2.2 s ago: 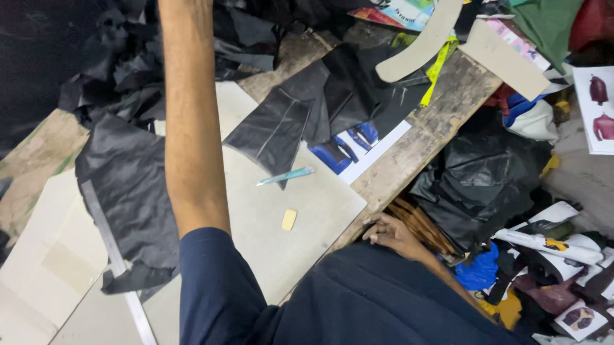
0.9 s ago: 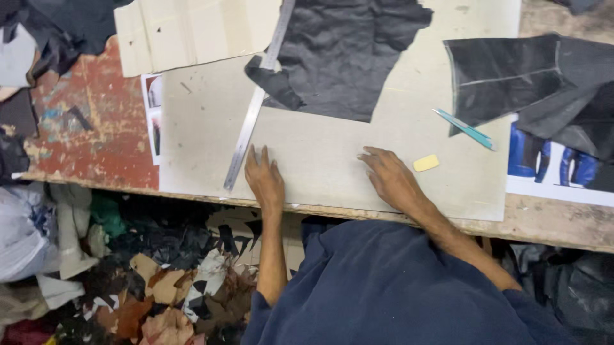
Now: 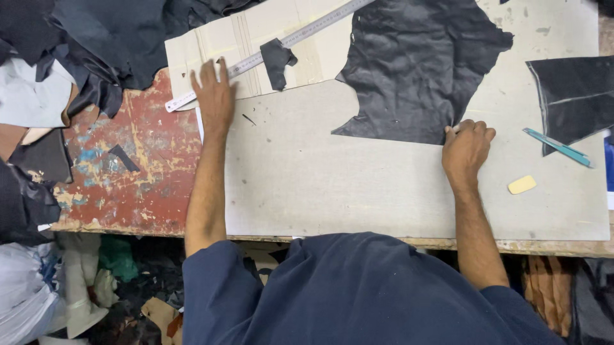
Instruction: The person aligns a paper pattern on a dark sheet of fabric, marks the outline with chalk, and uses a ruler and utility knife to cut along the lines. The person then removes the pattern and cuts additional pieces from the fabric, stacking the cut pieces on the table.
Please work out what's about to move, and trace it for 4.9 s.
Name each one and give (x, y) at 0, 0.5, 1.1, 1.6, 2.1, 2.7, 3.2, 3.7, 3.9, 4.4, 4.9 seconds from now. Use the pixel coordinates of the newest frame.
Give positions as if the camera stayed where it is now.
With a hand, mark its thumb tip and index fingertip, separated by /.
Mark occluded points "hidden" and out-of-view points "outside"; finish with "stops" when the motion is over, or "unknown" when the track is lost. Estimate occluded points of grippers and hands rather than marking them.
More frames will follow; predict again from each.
steel ruler: (273, 51) (240, 56) stops
long black leather hide: (417, 67) (414, 76) (383, 134) (384, 128) (334, 44) (366, 146) (360, 145) (366, 145) (362, 148) (369, 143) (361, 149)
small black leather scrap: (277, 61) (277, 26) (289, 42) stops
small triangular leather offcut: (344, 129) (357, 131) (453, 65) stops
yellow tailor's chalk: (521, 184) (521, 184) (521, 184) (521, 184) (521, 184) (521, 184) (521, 184) (521, 184) (521, 184) (521, 184) (565, 176)
left hand: (242, 84)/(228, 57) (292, 45)/(287, 29) (351, 172)/(333, 159) (340, 229)/(343, 219) (194, 76)/(165, 52) (267, 148)/(260, 130) (296, 177)/(273, 156) (290, 178)/(264, 156) (288, 179)/(261, 155) (376, 156)/(348, 131) (551, 222)/(536, 171)
right hand: (446, 131)/(457, 129) (414, 188)/(427, 164) (426, 122)/(434, 103) (438, 29)/outside unknown

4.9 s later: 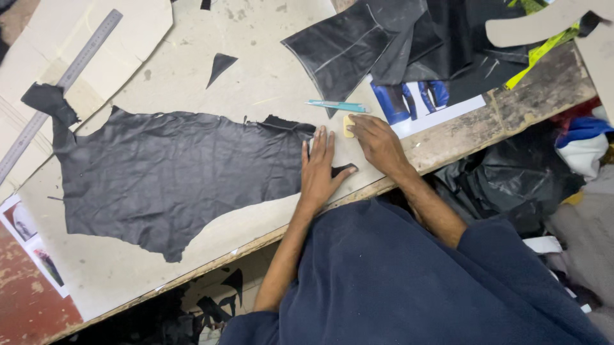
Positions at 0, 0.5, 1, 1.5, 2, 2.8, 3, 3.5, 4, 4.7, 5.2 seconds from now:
long black leather hide: (178, 177) (178, 177) (178, 176) (163, 183) (84, 214) (88, 229) (88, 229) (88, 229) (88, 229) (88, 229) (73, 227)
angular glossy black leather piece: hidden hidden hidden outside (239, 125) (244, 136) (245, 138) (252, 172) (242, 169) (267, 145) hidden
left hand: (357, 169)/(331, 131) (252, 174)/(279, 141) (310, 162)/(306, 150) (259, 181)/(261, 176) (144, 210)/(111, 208) (241, 177)/(221, 175) (237, 188)/(212, 182) (243, 218)/(216, 220) (203, 198)/(202, 199) (263, 161)/(260, 156) (121, 215)/(110, 194)
right hand: (362, 136)/(354, 126) (383, 99)/(387, 77) (393, 24)/outside outside (255, 182)/(238, 171) (295, 112)/(299, 97) (303, 128)/(304, 120) (316, 161)/(306, 141) (292, 146)/(296, 135) (293, 132)/(258, 120) outside

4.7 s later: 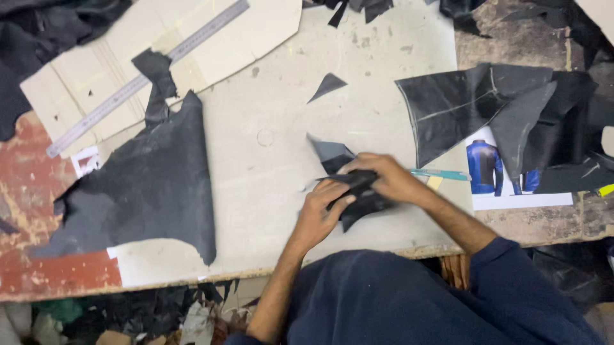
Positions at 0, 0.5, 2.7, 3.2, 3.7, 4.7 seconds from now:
long black leather hide: (144, 192) (132, 194) (92, 201) stops
ragged wrinkled black leather hide: hidden hidden (311, 159) (278, 181) (276, 182) (272, 178)
left hand: (342, 197)/(340, 190) (180, 195)/(176, 172) (157, 129)/(172, 117) (223, 263)/(214, 233) (334, 205)/(314, 170) (244, 219)/(221, 205)
right hand: (378, 176)/(350, 157) outside (481, 114)/(453, 110) (343, 229)/(346, 205) (350, 233)/(355, 221) (278, 146)/(267, 115)

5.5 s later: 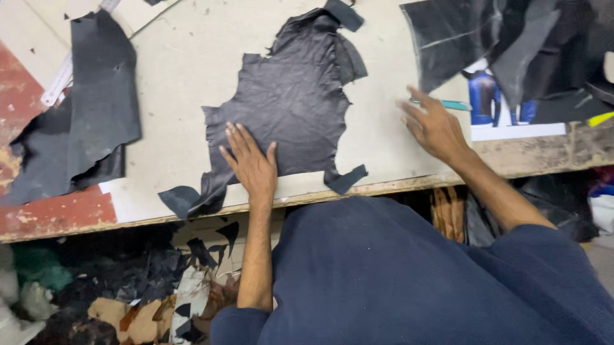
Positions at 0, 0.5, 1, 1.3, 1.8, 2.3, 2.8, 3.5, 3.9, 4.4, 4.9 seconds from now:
four-sided dark leather pattern panel: (443, 40) (440, 30) (297, 111) (285, 130) (264, 127) (263, 123) (270, 128) stops
teal utility knife: (447, 104) (447, 104) (447, 104) (447, 104) (447, 104) (447, 104) (447, 104) (428, 102) (420, 100) (426, 92) (308, 89)
left hand: (276, 141)/(237, 125) (364, 192)/(361, 172) (279, 153)/(274, 144) (266, 157)/(253, 141) (238, 175)/(234, 165) (289, 135)/(289, 110) (311, 125)/(291, 96) (315, 127)/(291, 92) (313, 123)/(290, 89) (313, 127)/(290, 88) (311, 136)/(301, 74)
right hand: (407, 124)/(403, 106) (431, 39)/(432, 30) (314, 150)/(309, 150) (313, 160)/(304, 153) (291, 152)/(281, 134) (298, 153)/(293, 137) (347, 162)/(342, 157) (434, 107)/(430, 96) (431, 101)/(428, 96) (431, 90)/(435, 86) (308, 85)/(310, 68)

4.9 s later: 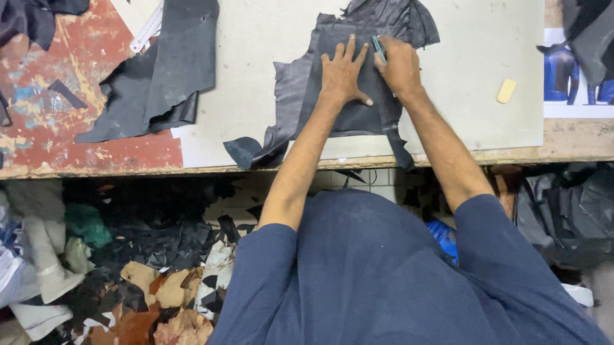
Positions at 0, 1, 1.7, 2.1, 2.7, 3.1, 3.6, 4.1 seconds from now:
teal utility knife: (380, 50) (389, 159) (340, 35) (330, 32) (397, 35) (409, 21) (377, 128) (366, 122)
left hand: (368, 107)/(367, 42) (372, 115)/(370, 44) (365, 96)/(336, 48) (365, 94)/(330, 45) (363, 101)/(323, 44) (363, 94)/(326, 33) (344, 109)/(341, 55) (324, 117)/(344, 67)
right hand: (374, 53)/(379, 35) (386, 162)/(388, 152) (344, 42)/(341, 33) (330, 39)/(331, 32) (388, 47)/(376, 42) (395, 32)/(387, 30) (379, 131)/(375, 125) (361, 128)/(363, 115)

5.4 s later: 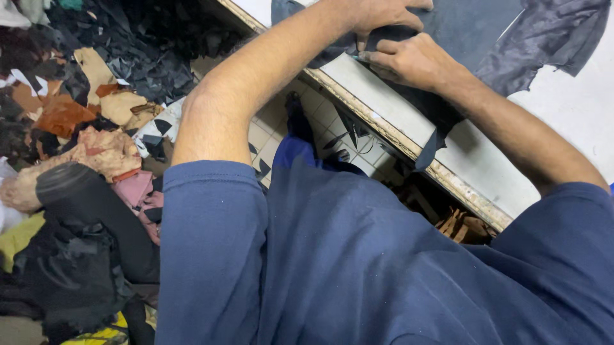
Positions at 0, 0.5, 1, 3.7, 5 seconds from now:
ragged wrinkled black leather hide: (518, 53) (518, 53) (518, 53) outside outside
four-sided dark leather pattern panel: (451, 29) (451, 29) (451, 29) (451, 29) (447, 144)
teal utility knife: (365, 58) (385, 64) (453, 127) (421, 95) (424, 218)
right hand: (379, 70)/(366, 55) (389, 73)/(384, 61) (467, 143)/(452, 124) (403, 96)/(419, 98) (431, 197)/(417, 201)

